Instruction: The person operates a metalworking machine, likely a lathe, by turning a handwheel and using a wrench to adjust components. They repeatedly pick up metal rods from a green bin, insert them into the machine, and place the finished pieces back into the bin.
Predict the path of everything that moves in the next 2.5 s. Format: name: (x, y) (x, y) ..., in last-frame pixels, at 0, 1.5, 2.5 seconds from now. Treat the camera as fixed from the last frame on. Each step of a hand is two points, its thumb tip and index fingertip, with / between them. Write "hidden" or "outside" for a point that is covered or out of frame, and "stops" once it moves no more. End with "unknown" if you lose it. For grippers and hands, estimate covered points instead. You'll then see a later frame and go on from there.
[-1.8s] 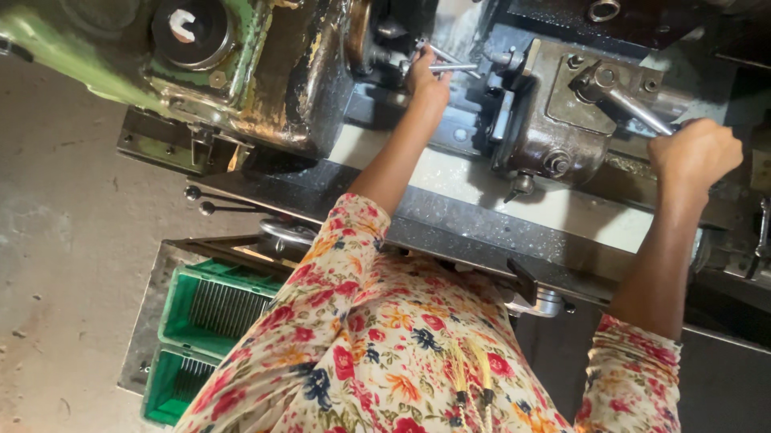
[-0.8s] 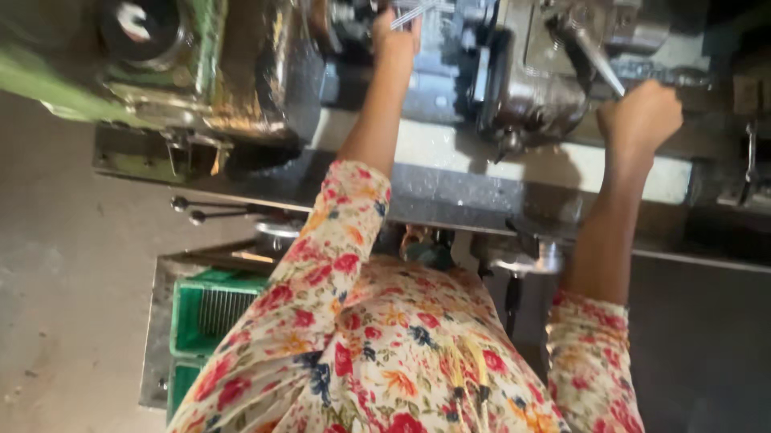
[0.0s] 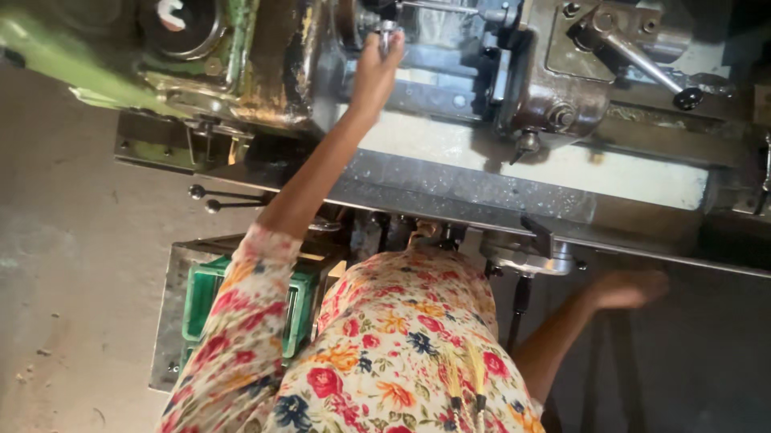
steel rod: (387, 38) (331, 232) (322, 251)
left hand: (406, 29)/(399, 39) (348, 218)/(345, 225) (331, 236)/(337, 240)
right hand: (654, 261)/(663, 255) (372, 218)/(364, 222) (334, 254)/(346, 257)

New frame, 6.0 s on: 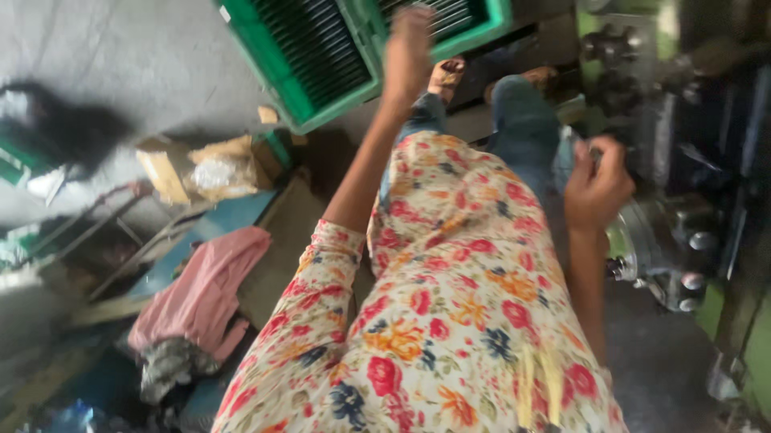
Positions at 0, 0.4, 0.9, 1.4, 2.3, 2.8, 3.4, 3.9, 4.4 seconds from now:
steel rod: hidden (641, 97) (676, 151) (638, 196) (741, 147) outside outside outside outside
small metal wrench: (578, 144) (664, 138) (659, 180) (694, 187) (756, 199) outside outside hidden hidden
left hand: (426, 5)/outside (645, 96)/(643, 104) (671, 156)/(687, 133) (622, 208)/(663, 185) (753, 180)/(726, 160) outside outside outside outside
right hand: (580, 141)/(590, 146) (660, 135)/(669, 133) (662, 197)/(650, 182) (626, 171)/(605, 190) (719, 201)/(747, 198) outside outside outside outside

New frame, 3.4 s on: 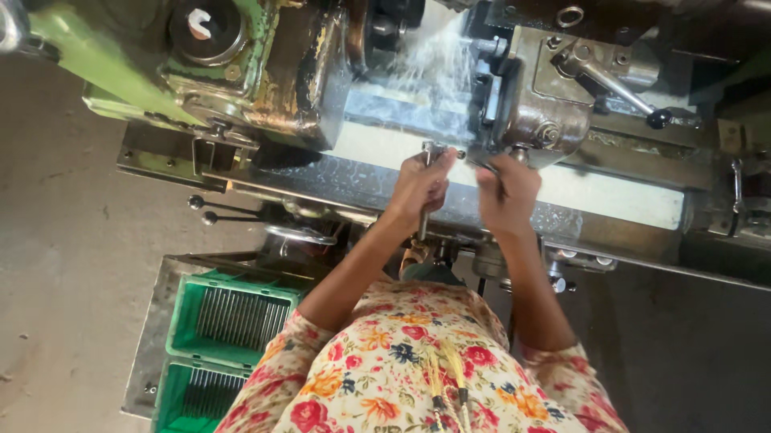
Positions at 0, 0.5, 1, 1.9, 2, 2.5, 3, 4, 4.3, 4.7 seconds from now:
steel rod: hidden (440, 37) (440, 37) (450, 66) (449, 67) (440, 64) (435, 63) (434, 53) (432, 55) (437, 48)
steel rod: (425, 192) (422, 115) (453, 67) (452, 77) (451, 63) (441, 56) (438, 58) (435, 47) (434, 50) (440, 44)
left hand: (448, 156)/(438, 176) (437, 79)/(436, 81) (441, 26)/(424, 30) (429, 24)/(428, 23) (426, 27)/(425, 25) (420, 28)/(415, 27) (410, 28)/(408, 29) (405, 23)/(409, 26) stops
right hand: (478, 167)/(488, 169) (620, 108)/(657, 109) (642, 116)/(654, 117) (640, 126)/(643, 115) (650, 116)/(651, 102) (650, 117)/(652, 108) (649, 120)/(650, 111) (651, 123)/(654, 112) (654, 123)/(655, 114) (654, 118)/(660, 107)

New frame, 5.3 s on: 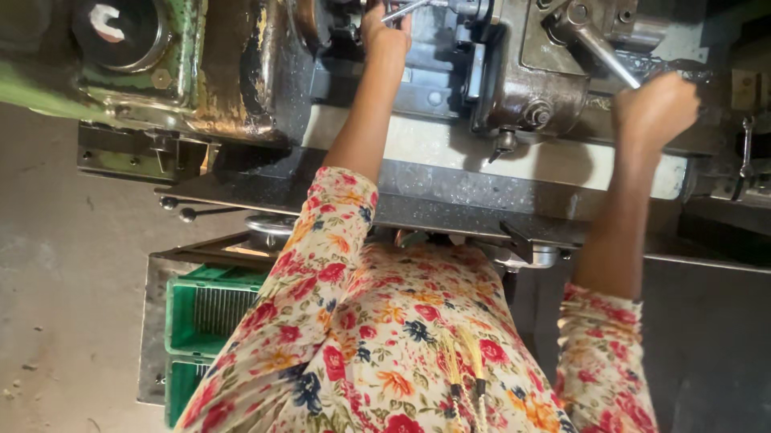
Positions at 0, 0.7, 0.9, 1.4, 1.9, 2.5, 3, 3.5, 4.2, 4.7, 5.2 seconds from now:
steel rod: (405, 11) (247, 100) (177, 214) (314, 226) (322, 243) (315, 261) (310, 256) (273, 290) hidden hidden hidden
steel rod: (422, 2) outside outside outside outside hidden hidden hidden hidden hidden hidden
small metal wrench: hidden hidden hidden hidden hidden hidden hidden hidden (453, 255) (449, 268) (419, 277)
left hand: outside (268, 106)/(267, 104) (207, 200)/(189, 200) (328, 221)/(325, 220) (340, 230)/(336, 241) (330, 243)/(320, 252) (292, 227)/(305, 229) (281, 283)/(271, 282) (237, 367)/(214, 361) unknown
right hand: (639, 93)/(648, 85) (529, 221)/(531, 223) (506, 206)/(510, 205) (355, 215)/(356, 230) (358, 225)/(350, 231) (342, 240)/(343, 253) (281, 268)/(296, 256) (394, 248)/(399, 243) (440, 252)/(444, 249) (448, 267)/(455, 264) (415, 277)/(420, 273)

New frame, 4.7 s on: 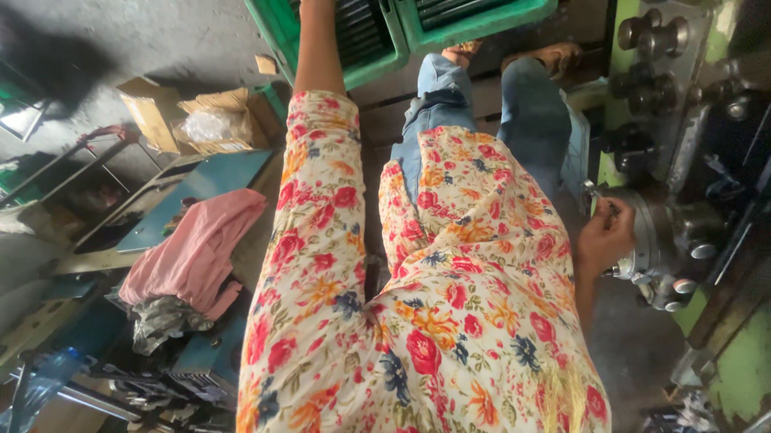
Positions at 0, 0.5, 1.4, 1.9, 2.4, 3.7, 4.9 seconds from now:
steel rod: hidden hidden (663, 106) (579, 138) (581, 151) (721, 160) outside
small metal wrench: (599, 198) (589, 178) (689, 153) (702, 159) (682, 157) hidden outside
right hand: (603, 199)/(606, 203) (590, 175)/(593, 175) (678, 143)/(689, 141) (695, 149)/(702, 147) (676, 157)/(688, 158) (675, 159)/(648, 167) outside

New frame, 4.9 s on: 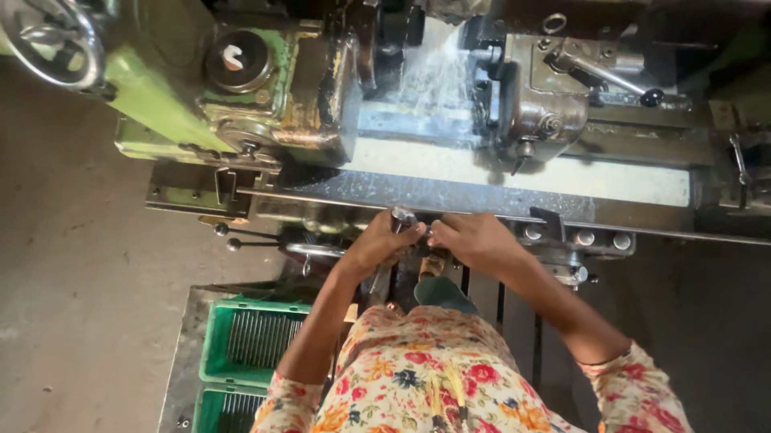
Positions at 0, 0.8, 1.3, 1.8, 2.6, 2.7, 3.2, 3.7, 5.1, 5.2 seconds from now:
chrome tailstock lever with black knob: (611, 78) (611, 78) (601, 76) (599, 87) (604, 90) (605, 89) (605, 90) (605, 87) (600, 94) (601, 96)
steel rod: hidden (442, 52) (442, 52) (442, 52) (441, 85) (443, 82) (444, 81) (445, 72) (436, 62) hidden
steel rod: (388, 250) (442, 187) (433, 119) (455, 76) (443, 82) (443, 81) (442, 78) (448, 70) (446, 60) hidden
small metal wrench: (430, 233) (483, 161) hidden hidden hidden hidden hidden hidden hidden hidden
left hand: (425, 230)/(416, 235) (462, 160)/(460, 173) (436, 68)/(437, 81) (450, 57)/(442, 49) (418, 62)/(417, 62) (417, 62)/(416, 66) (415, 58)/(414, 63) (418, 52)/(418, 60) (403, 45)/(409, 49) unknown
right hand: (443, 238)/(442, 232) (474, 159)/(502, 171) (631, 96)/(655, 103) (628, 109)/(641, 105) (641, 116)/(652, 112) (639, 115)/(650, 111) (642, 114)/(650, 111) (644, 115)/(651, 110) (627, 132)/(636, 128) (631, 130)/(636, 127)

